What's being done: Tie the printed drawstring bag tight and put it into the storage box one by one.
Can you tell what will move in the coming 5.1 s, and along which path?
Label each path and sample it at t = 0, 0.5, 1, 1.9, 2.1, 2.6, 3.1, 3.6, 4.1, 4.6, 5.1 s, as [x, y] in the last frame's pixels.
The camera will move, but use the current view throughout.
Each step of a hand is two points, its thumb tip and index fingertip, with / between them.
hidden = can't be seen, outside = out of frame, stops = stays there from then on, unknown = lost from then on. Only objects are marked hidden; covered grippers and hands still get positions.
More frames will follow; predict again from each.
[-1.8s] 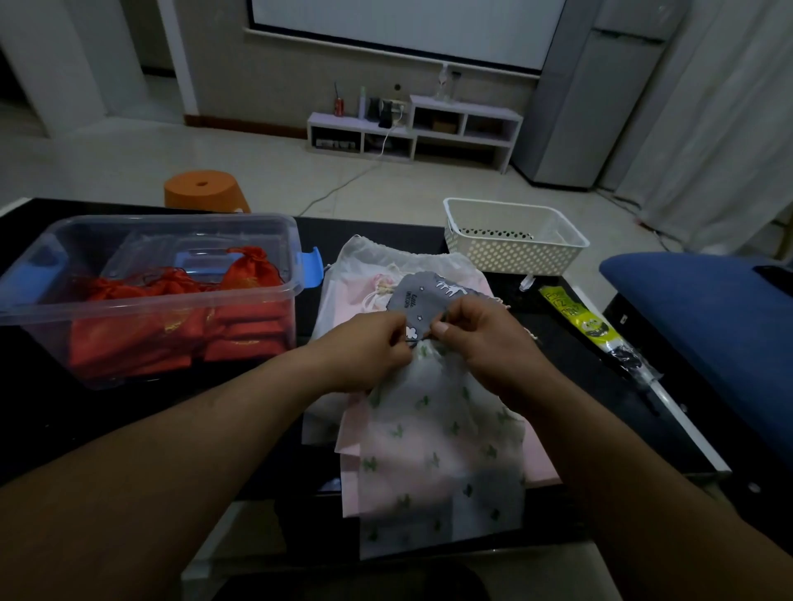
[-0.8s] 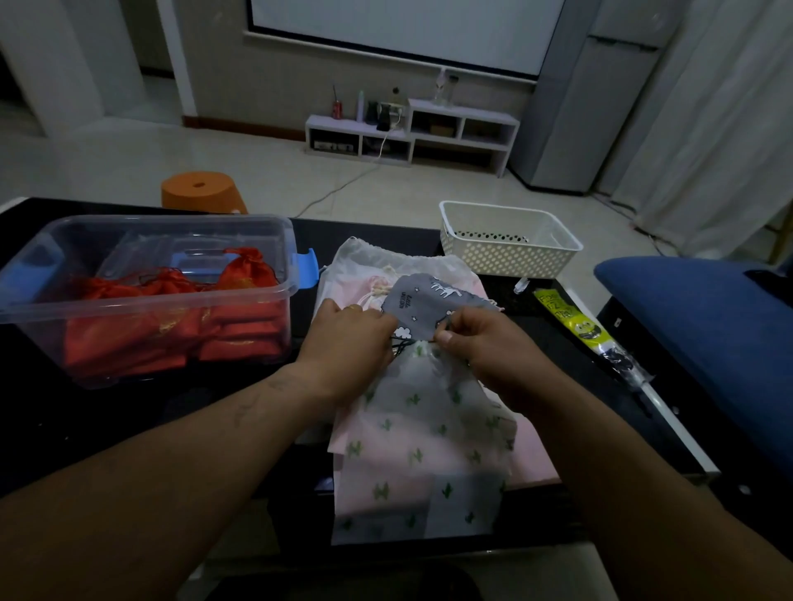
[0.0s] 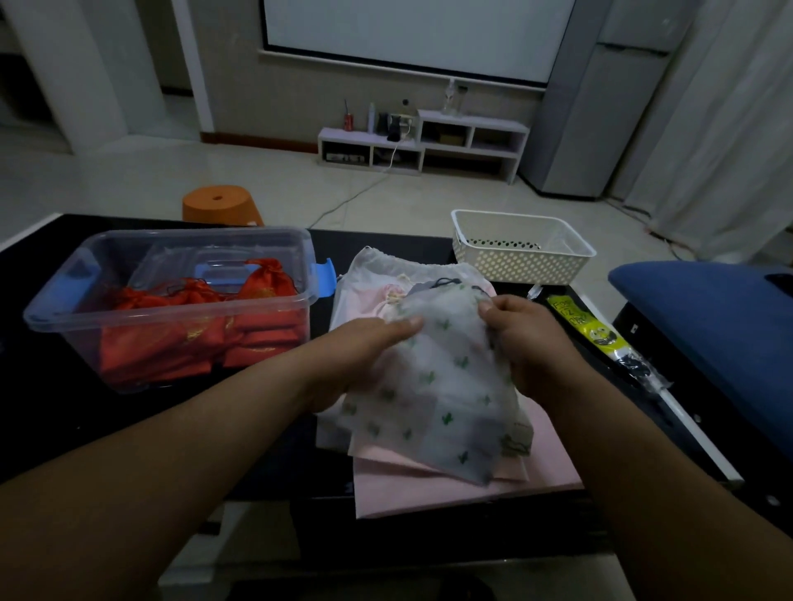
translucent cactus-print drawstring bag: [434, 384] [332, 273] [233, 290] [222, 319] [125, 307] [192, 308] stops
gray unicorn-print drawstring bag: [436, 286] [436, 286] [436, 286] [436, 286] [436, 286] [446, 336] [462, 321] [442, 375] [441, 409] [436, 408] [440, 427]
left hand: [421, 325]/[426, 342] [248, 216]/[261, 217] [193, 265]/[175, 266] [173, 262]/[172, 289] [247, 254]/[253, 265] [429, 392]/[428, 360] [427, 358]/[416, 369] [448, 408]/[425, 421] [391, 298]/[399, 350] [397, 303]/[411, 312] [371, 295]/[380, 299]
right hand: [478, 306]/[470, 323] [426, 275]/[432, 263] [276, 263]/[275, 275] [243, 260]/[247, 281] [288, 239]/[279, 246] [492, 340]/[497, 346] [485, 346]/[488, 354] [469, 335]/[468, 343] [469, 324]/[451, 308] [473, 310]/[451, 314] [519, 326]/[521, 335]

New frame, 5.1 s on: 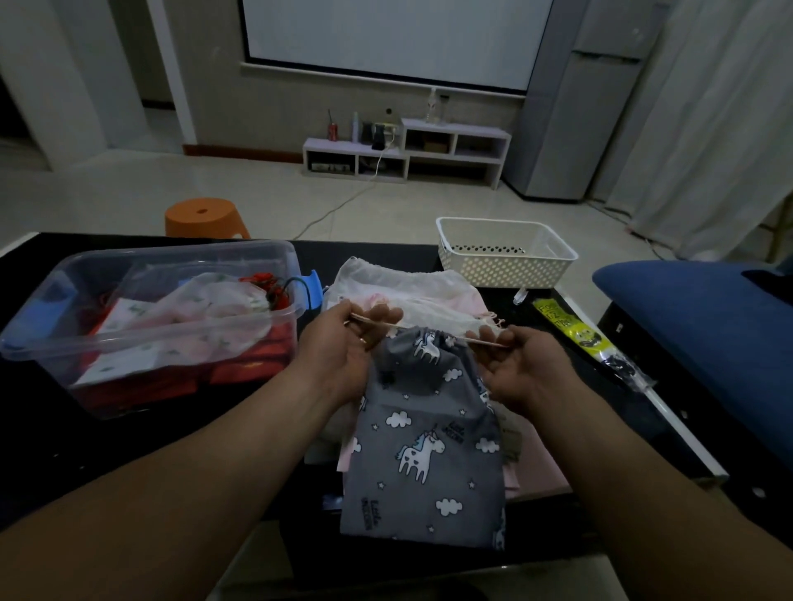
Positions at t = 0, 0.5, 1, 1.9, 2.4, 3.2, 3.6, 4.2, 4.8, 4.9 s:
gray unicorn-print drawstring bag: [426, 440] [421, 458] [421, 457] [407, 458] [392, 490] [388, 476] [404, 471] stops
left hand: [357, 307]/[366, 311] [381, 307]/[384, 330] [441, 298]/[445, 313] [379, 288]/[384, 307] [388, 273]/[401, 288] [417, 278]/[431, 303] [419, 321]/[405, 323] [407, 342]/[403, 362] [419, 353]/[418, 358] [419, 352]/[412, 364]
right hand: [505, 332]/[507, 341] [490, 319]/[494, 333] [434, 279]/[411, 285] [423, 338]/[411, 337] [400, 355]/[393, 366] [408, 352]/[401, 367] [419, 343]/[411, 359] [414, 351]/[416, 350] [422, 351]/[421, 352] [420, 348]/[420, 349]

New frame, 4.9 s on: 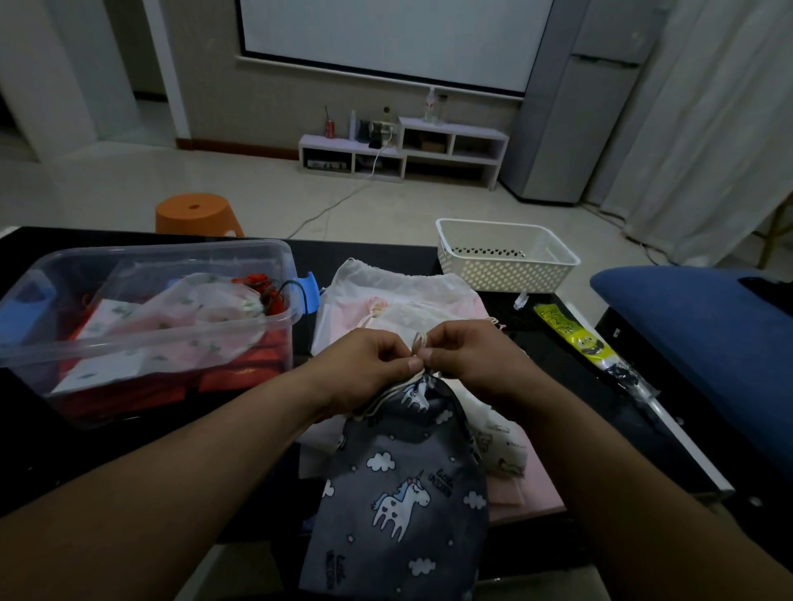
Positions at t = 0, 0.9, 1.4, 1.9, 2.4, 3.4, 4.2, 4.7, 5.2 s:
gray unicorn-print drawstring bag: [403, 489] [416, 487] [416, 485] [424, 468] [419, 435] [258, 272] [202, 326] [114, 322] [153, 325]
left hand: [421, 361]/[414, 373] [411, 358]/[411, 366] [416, 348]/[406, 365] [400, 352]/[389, 372] [409, 348]/[407, 356] [143, 222]/[158, 220] [162, 296]/[171, 306] [220, 260]/[233, 262] [397, 347]/[389, 328]
right hand: [422, 356]/[422, 357] [412, 348]/[410, 352] [422, 343]/[420, 350] [438, 340]/[435, 348] [445, 314]/[447, 328] [364, 252]/[352, 257] [229, 315]/[241, 319] [248, 259]/[226, 246] [477, 341]/[471, 345]

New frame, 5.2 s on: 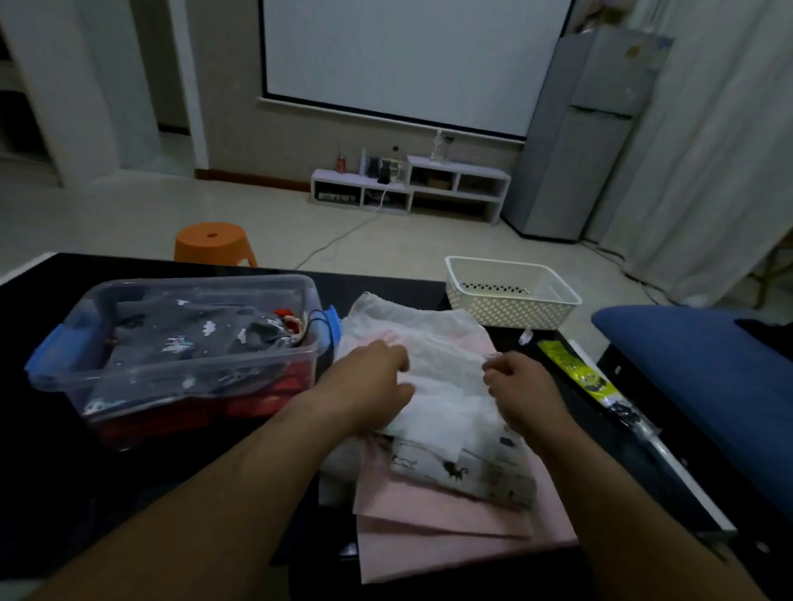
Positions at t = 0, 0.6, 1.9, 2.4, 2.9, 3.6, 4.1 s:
white drawstring bag with green packet: [442, 397] [426, 398] [440, 409] [444, 442] [440, 450] [433, 444] [421, 473]
left hand: [416, 380]/[408, 362] [403, 392]/[376, 353] [423, 357]/[433, 360] [413, 362]/[426, 360] [416, 358]/[428, 362] [396, 353]/[397, 354] [435, 344]/[443, 359]
right hand: [489, 376]/[483, 380] [472, 399]/[480, 413] [484, 357]/[465, 364] [479, 361]/[461, 362] [479, 362]/[467, 360] [502, 365]/[501, 358] [477, 343]/[469, 348]

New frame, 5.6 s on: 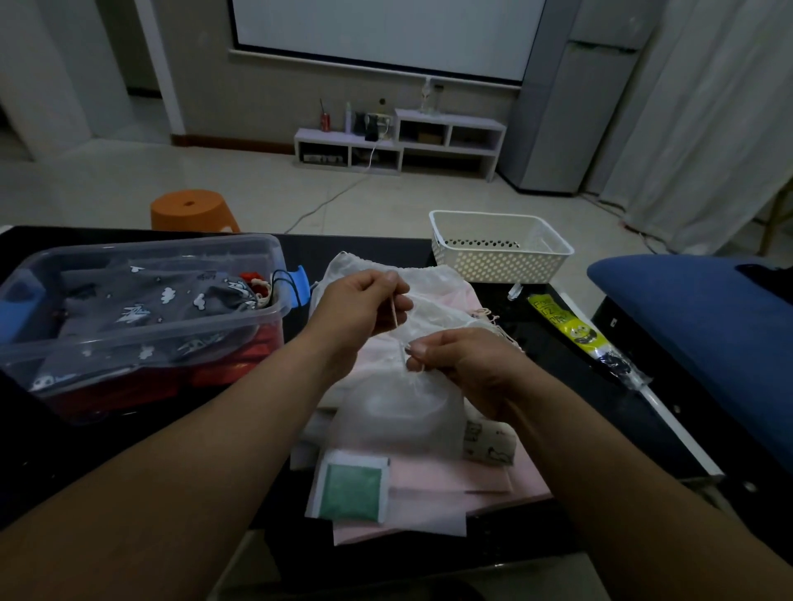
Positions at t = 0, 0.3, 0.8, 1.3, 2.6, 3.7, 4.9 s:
white drawstring bag with green packet: [396, 446] [394, 462] [413, 443] [411, 447] [412, 449] [431, 431] [421, 425]
left hand: [389, 275]/[407, 289] [415, 286]/[432, 304] [426, 330]/[410, 343] [416, 355]/[413, 362] [413, 354]/[399, 358] [393, 359]/[378, 366] [383, 330]/[377, 348]
right hand: [416, 353]/[408, 358] [400, 359]/[398, 373] [426, 356]/[418, 359] [417, 355]/[415, 355] [414, 345]/[409, 344] [440, 337]/[435, 346] [423, 344]/[423, 362]

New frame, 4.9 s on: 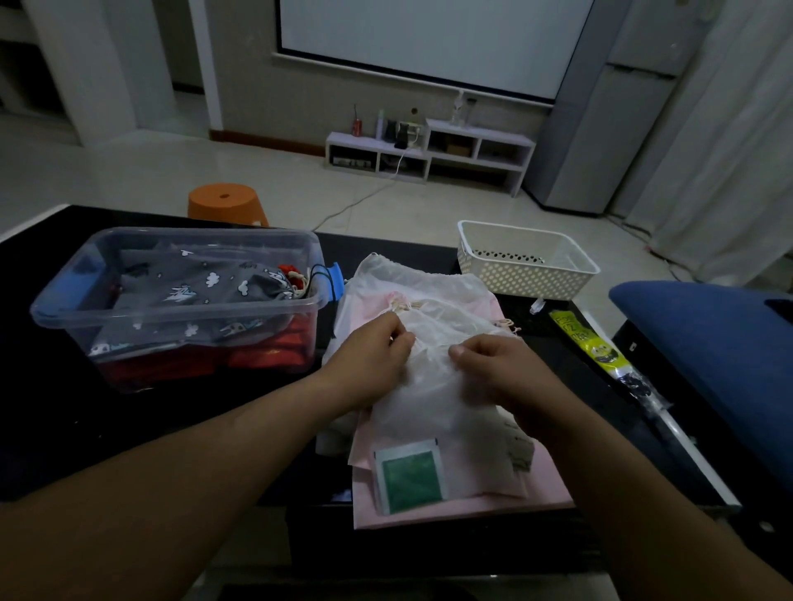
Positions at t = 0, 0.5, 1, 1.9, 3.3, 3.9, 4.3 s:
white drawstring bag with green packet: [442, 424] [441, 380] [341, 256] [222, 295] [214, 280] [201, 282] [225, 313]
left hand: [413, 329]/[405, 346] [410, 343]/[414, 351] [265, 237]/[286, 242] [216, 286]/[213, 302] [310, 281]/[316, 252] [298, 253]/[294, 259] [246, 262]/[220, 277]
right hand: [450, 346]/[448, 364] [477, 308]/[465, 323] [403, 243]/[397, 253] [257, 288]/[267, 299] [324, 310]/[350, 282] [346, 293]/[346, 290] [383, 290]/[384, 284]

